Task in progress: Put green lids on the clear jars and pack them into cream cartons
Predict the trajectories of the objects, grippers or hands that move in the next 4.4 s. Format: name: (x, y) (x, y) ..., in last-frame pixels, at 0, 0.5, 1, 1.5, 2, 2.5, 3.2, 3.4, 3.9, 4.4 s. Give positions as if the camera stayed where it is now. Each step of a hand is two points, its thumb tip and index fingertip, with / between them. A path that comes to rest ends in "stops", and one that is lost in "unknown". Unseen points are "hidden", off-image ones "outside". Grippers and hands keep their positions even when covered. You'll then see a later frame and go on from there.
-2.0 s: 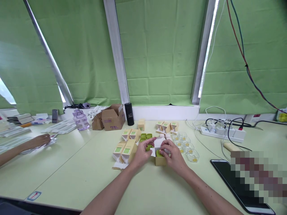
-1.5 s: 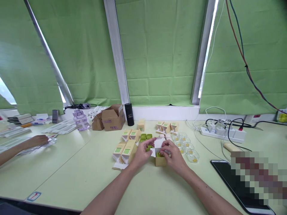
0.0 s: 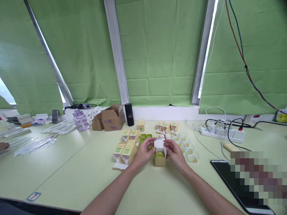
left hand: (158, 150)/(156, 141) (159, 151)/(155, 142) (159, 151)/(155, 142) (159, 151)/(156, 142) (159, 151)/(154, 141) (159, 150)/(158, 146) (159, 151)/(157, 149) (156, 152)/(158, 148) (159, 148)/(160, 146) (159, 151)/(161, 147)
right hand: (165, 150)/(164, 142) (165, 149)/(164, 143) (165, 150)/(164, 142) (163, 149)/(163, 143) (162, 150)/(162, 143) (162, 150)/(162, 143) (164, 149)/(162, 146) (164, 151)/(162, 147) (164, 155)/(162, 155) (164, 155)/(163, 156)

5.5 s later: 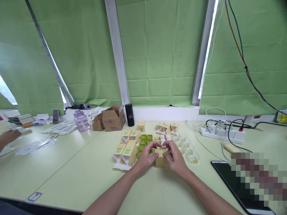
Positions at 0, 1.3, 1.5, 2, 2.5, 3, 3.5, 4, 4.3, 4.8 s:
cream carton: (160, 158) (161, 156) (161, 156) (162, 155) (162, 154) (160, 146) (150, 125) stops
left hand: (160, 154)/(162, 147) (155, 151)/(158, 145) (154, 151)/(157, 145) (151, 146)/(153, 145) (163, 157)/(164, 144) (157, 149)/(163, 141) (149, 127)/(151, 122) (150, 130)/(152, 126) (152, 132)/(153, 127) (154, 137)/(153, 130)
right hand: (165, 154)/(163, 148) (167, 157)/(163, 145) (169, 158)/(162, 145) (172, 147)/(168, 140) (173, 147)/(169, 143) (171, 147)/(170, 149) (164, 158)/(160, 158) (164, 159)/(161, 161) stops

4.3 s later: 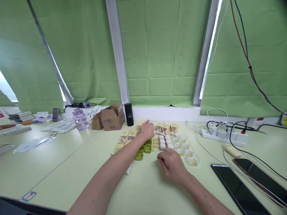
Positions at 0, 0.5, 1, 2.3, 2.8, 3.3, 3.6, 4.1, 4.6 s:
green square lid: (139, 156) (139, 156) (139, 156) (139, 156) (139, 156) (139, 156) (140, 157) (140, 157) (148, 160)
left hand: (151, 133)/(152, 127) (153, 137)/(153, 131) (155, 134)/(152, 126) (157, 129)/(154, 126) (149, 119)/(153, 117) (139, 147)/(142, 149) (138, 158)/(137, 159) (134, 159)/(135, 161) (141, 163)/(142, 165)
right hand: (162, 160)/(159, 163) (162, 161)/(159, 163) (162, 162)/(159, 164) (161, 162)/(158, 165) (161, 163)/(157, 166) (159, 165)/(155, 165) stops

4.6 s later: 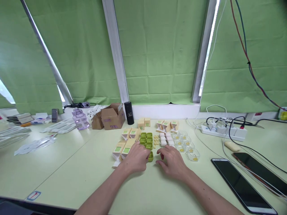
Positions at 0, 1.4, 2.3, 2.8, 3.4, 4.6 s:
green square lid: (150, 156) (161, 145) (160, 144) stops
left hand: (142, 159)/(144, 162) (154, 147)/(159, 141) (155, 147)/(158, 140) (158, 146)/(157, 141) (158, 145)/(157, 144) (156, 145)/(156, 141)
right hand: (159, 161)/(158, 157) (165, 150)/(164, 141) (165, 148)/(164, 141) (164, 149)/(164, 141) (164, 149)/(163, 140) (164, 147)/(163, 140)

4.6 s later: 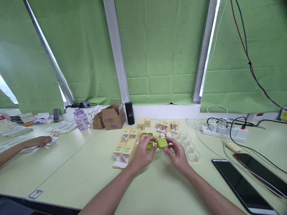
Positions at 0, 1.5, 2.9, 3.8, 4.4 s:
green square lid: (162, 143) (153, 138) (155, 141) (158, 143) (157, 144)
small yellow insert: hidden hidden (161, 145) (169, 143) (166, 144)
left hand: (156, 145)/(157, 141) (154, 144)/(152, 134) (157, 146)/(152, 136) (157, 150)/(156, 140) (157, 150)/(156, 140)
right hand: (164, 147)/(164, 140) (156, 158)/(152, 150) (167, 145)/(161, 145) (170, 139)/(171, 145) (166, 144)/(167, 142)

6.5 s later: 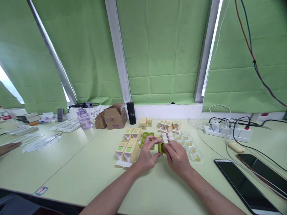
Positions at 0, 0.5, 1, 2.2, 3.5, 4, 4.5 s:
left hand: (160, 153)/(163, 143) (160, 154)/(164, 143) (158, 151)/(162, 141) (158, 144)/(159, 147) (157, 144)/(158, 147) stops
right hand: (166, 148)/(162, 148) (165, 148)/(161, 149) (166, 150)/(162, 145) (166, 149)/(163, 140) stops

